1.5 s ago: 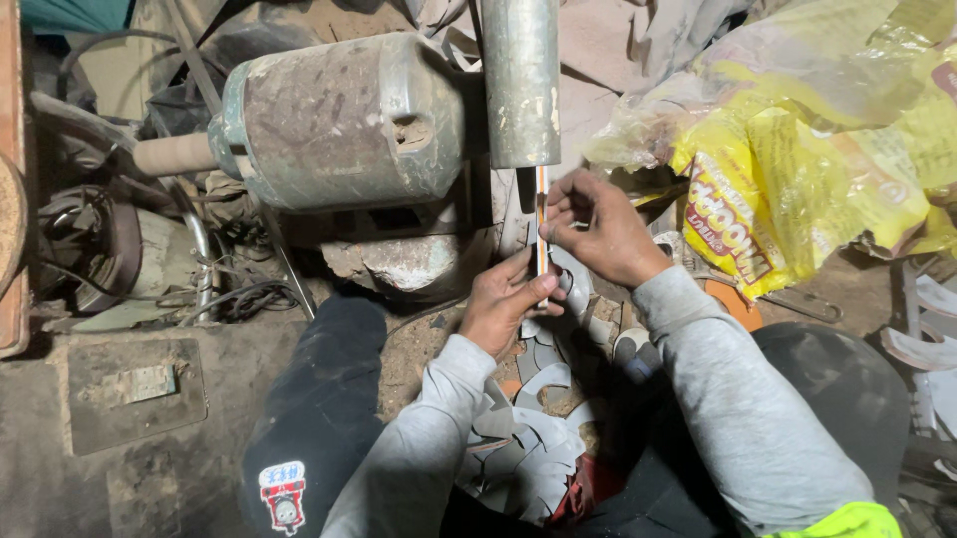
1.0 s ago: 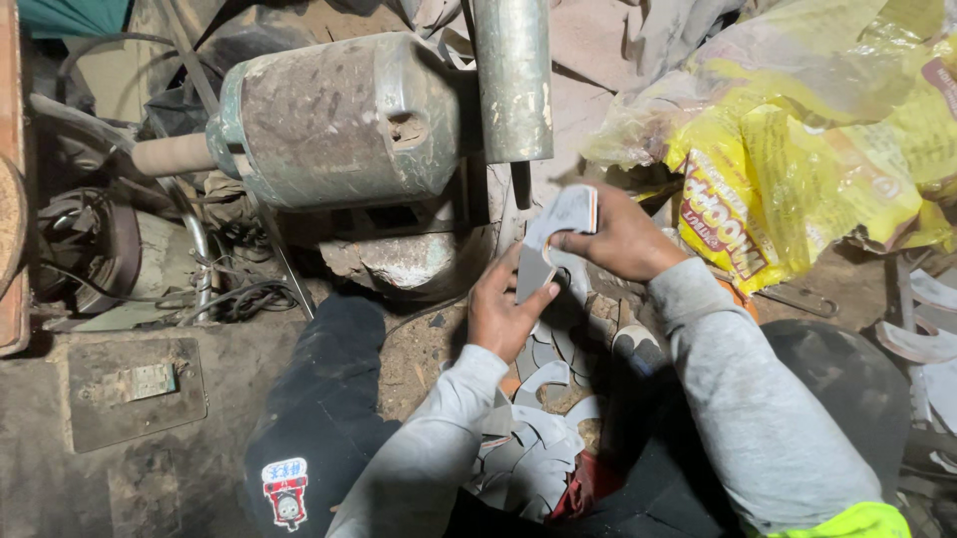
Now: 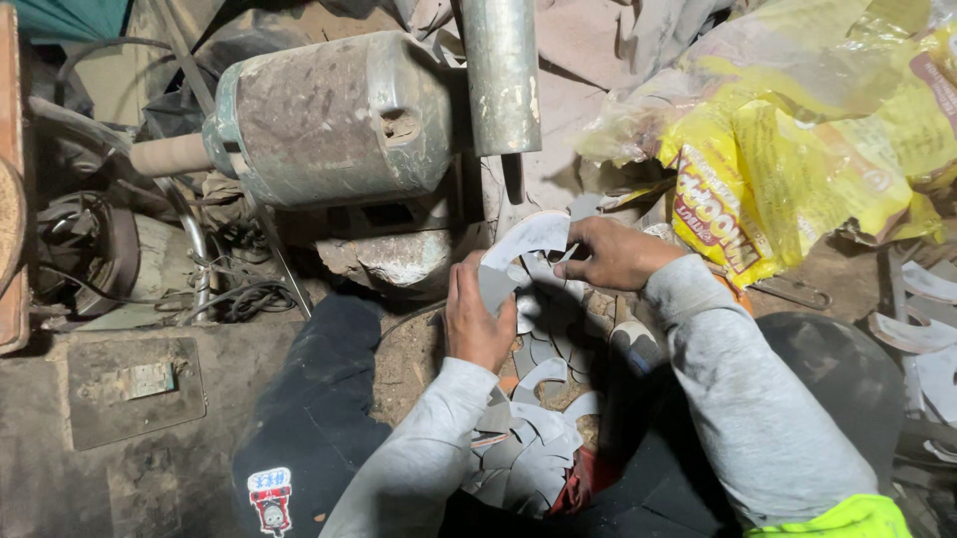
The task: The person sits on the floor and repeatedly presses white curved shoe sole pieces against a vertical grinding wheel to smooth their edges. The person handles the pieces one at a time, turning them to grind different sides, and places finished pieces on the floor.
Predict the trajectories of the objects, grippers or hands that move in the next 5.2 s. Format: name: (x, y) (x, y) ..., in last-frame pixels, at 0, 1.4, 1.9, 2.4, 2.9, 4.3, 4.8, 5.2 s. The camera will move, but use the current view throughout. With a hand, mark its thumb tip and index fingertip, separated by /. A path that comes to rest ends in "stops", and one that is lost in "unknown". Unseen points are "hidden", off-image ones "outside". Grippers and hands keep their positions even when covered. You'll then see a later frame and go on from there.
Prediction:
curved white-grey sole piece: hidden (531, 303) (535, 296) (562, 268) (561, 217) (547, 170) (543, 181) (537, 172)
left hand: (508, 296)/(481, 252) (518, 434)/(520, 409) (544, 307)/(532, 312) (559, 274)/(561, 284) (565, 286)/(551, 267) (615, 207)/(625, 200) (573, 242)/(575, 254) (554, 230)/(562, 236)
right hand: (556, 272)/(562, 259) (574, 251)/(576, 229) (576, 249)/(579, 221) (583, 230)/(595, 211) (568, 178)/(571, 167) (546, 168)/(564, 170) (543, 179)/(557, 173) (537, 157)/(552, 154)

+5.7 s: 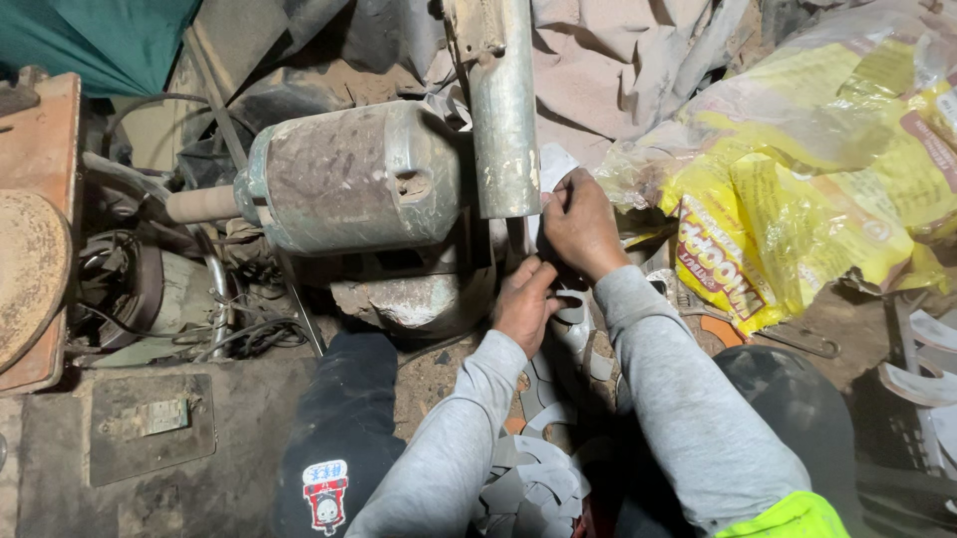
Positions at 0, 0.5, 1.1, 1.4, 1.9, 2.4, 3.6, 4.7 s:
curved white-grey sole piece: (541, 217) (551, 275) (569, 261) (581, 262) (577, 264) (577, 265) (592, 269) (610, 281)
left hand: (554, 261)/(557, 261) (637, 319)/(643, 326) (581, 315)/(547, 277) (600, 312)/(568, 282) (614, 292)/(626, 292) (615, 293)/(625, 293) (613, 302)/(620, 296) (537, 270)/(571, 304)
right hand: (542, 192)/(555, 188) (566, 274)/(576, 258) (586, 224)/(584, 223) (580, 225)/(577, 232) (552, 212)/(557, 227) (550, 214)/(556, 215) (563, 215)/(573, 219) (589, 253)/(597, 243)

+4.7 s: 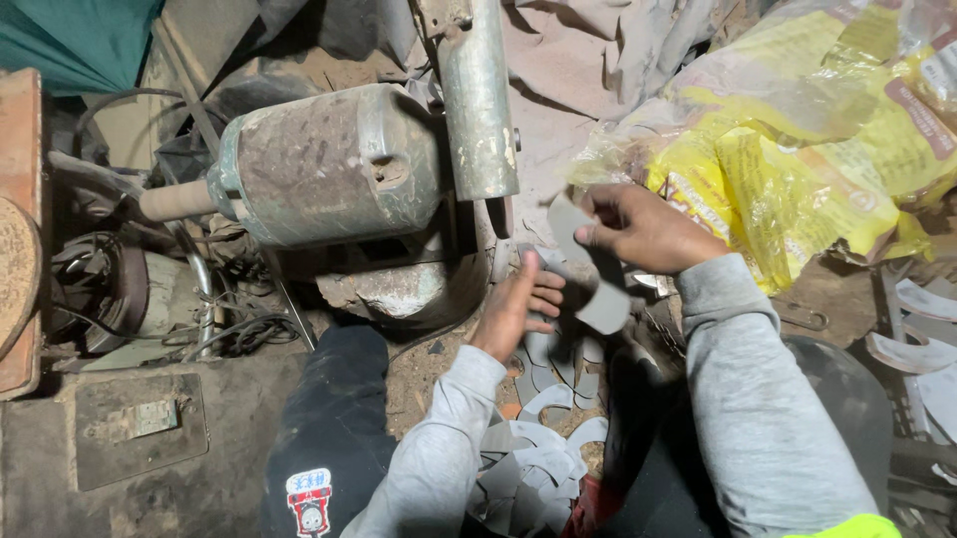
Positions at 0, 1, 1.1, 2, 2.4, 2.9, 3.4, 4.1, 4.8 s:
curved white-grey sole piece: (598, 263) (548, 239) (547, 240) (549, 249) (544, 243) (564, 246) (569, 246) (566, 254) (555, 249)
left hand: (524, 254)/(561, 287) (543, 267)/(557, 283) (542, 268)/(555, 286) (556, 285)/(559, 297) (543, 281)/(552, 295) (629, 280)/(628, 302) (625, 276)/(620, 301) (578, 284)/(592, 290) (558, 289)/(562, 286)
right hand: (576, 235)/(585, 225) (531, 191)/(544, 196) (531, 191)/(544, 196) (536, 209)/(545, 212) (529, 203)/(545, 209) (543, 220)/(549, 221) (541, 212)/(547, 211) (539, 201)/(544, 191) (533, 209)/(543, 203)

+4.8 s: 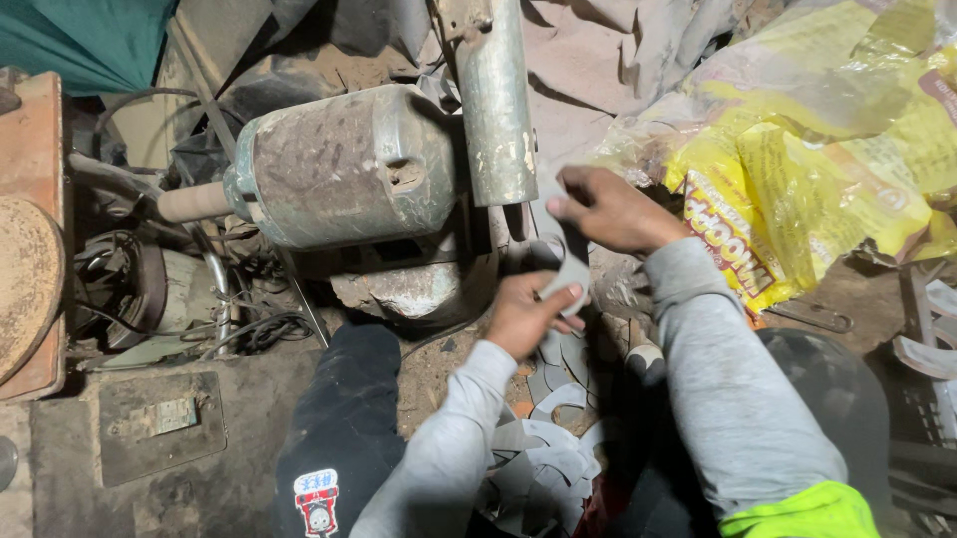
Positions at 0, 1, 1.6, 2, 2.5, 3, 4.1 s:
curved white-grey sole piece: (570, 248) (555, 239) (552, 237) (559, 266) (557, 243) (553, 231) (549, 252)
left hand: (572, 288)/(576, 286) (584, 263)/(595, 261) (586, 257)/(604, 258) (603, 302)/(604, 296) (593, 266)/(610, 270) (587, 250)/(606, 251) (560, 306)/(557, 291)
right hand: (548, 208)/(558, 201) (544, 186)/(552, 191) (538, 181)/(553, 182) (549, 224)/(565, 215) (542, 194)/(557, 197) (533, 171)/(551, 175) (588, 232)/(596, 234)

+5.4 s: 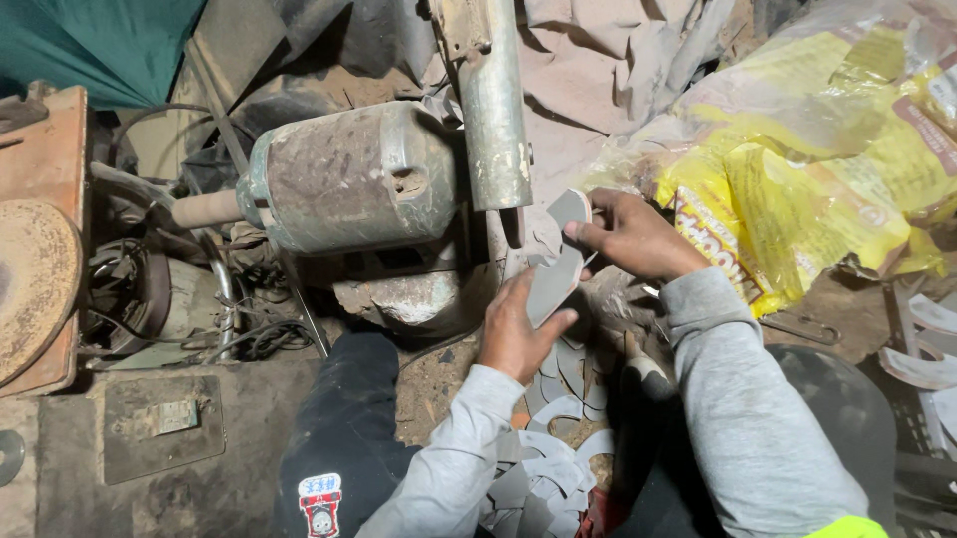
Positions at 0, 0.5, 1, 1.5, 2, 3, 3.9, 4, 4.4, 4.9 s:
curved white-grey sole piece: (562, 260) (538, 225) (534, 240) (533, 239) (542, 221) (534, 250) (541, 253) (535, 251) (532, 252) (533, 275)
left hand: (569, 316)/(531, 266) (547, 276)/(547, 264) (542, 267)/(549, 262) (542, 266)/(548, 262) (549, 272)/(546, 261) (541, 285)/(547, 264) (557, 300)/(552, 273) (549, 287)/(553, 269) (544, 279)/(551, 267) (553, 338)/(552, 300)
right hand: (568, 231)/(567, 223) (547, 233)/(544, 200) (541, 228)/(540, 190) (539, 226)/(541, 190) (549, 235)/(549, 202) (537, 248)/(540, 215) (548, 255)/(546, 233) (543, 243)/(542, 221) (538, 235)/(539, 215) (541, 296)/(542, 271)

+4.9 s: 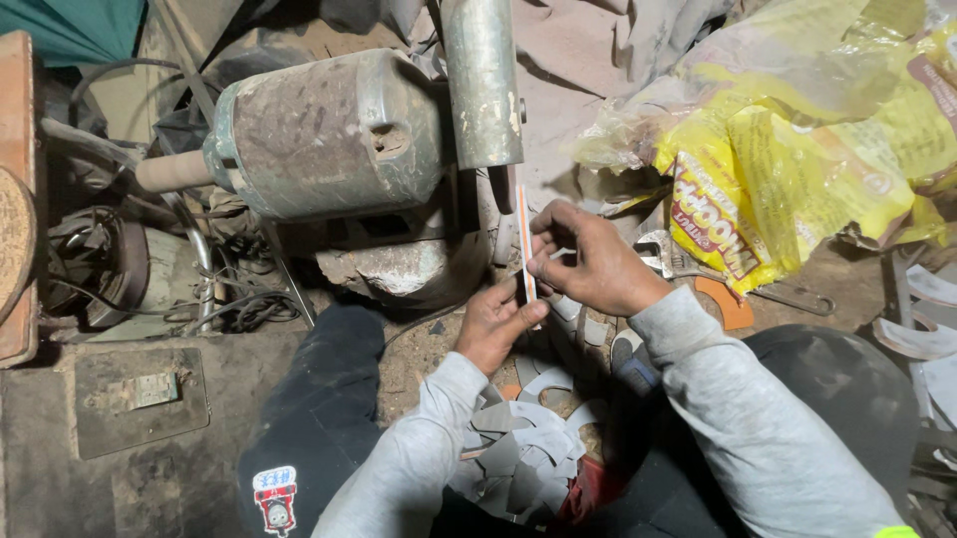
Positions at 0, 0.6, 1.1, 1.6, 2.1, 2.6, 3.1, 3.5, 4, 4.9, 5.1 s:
curved white-grey sole piece: (525, 244) (524, 218) (534, 219) (535, 253) (558, 242) (527, 228) (551, 244) (537, 215) (527, 211) stops
left hand: (545, 309)/(544, 270) (540, 274)/(542, 246) (549, 281)/(541, 241) (541, 303)/(523, 259) (549, 296)/(524, 250) (547, 301)/(545, 269) (543, 306)/(542, 260) (553, 269)/(536, 222) (538, 251)/(544, 220) (539, 250)/(546, 224) (537, 253)/(545, 229)
right hand: (533, 265)/(534, 240) (530, 222)/(534, 200) (539, 228)/(541, 200) (547, 269)/(545, 226) (575, 249)/(557, 182) (534, 240)/(529, 200) (564, 235)/(568, 202) (559, 226)/(560, 176) (536, 206)/(539, 178) stops

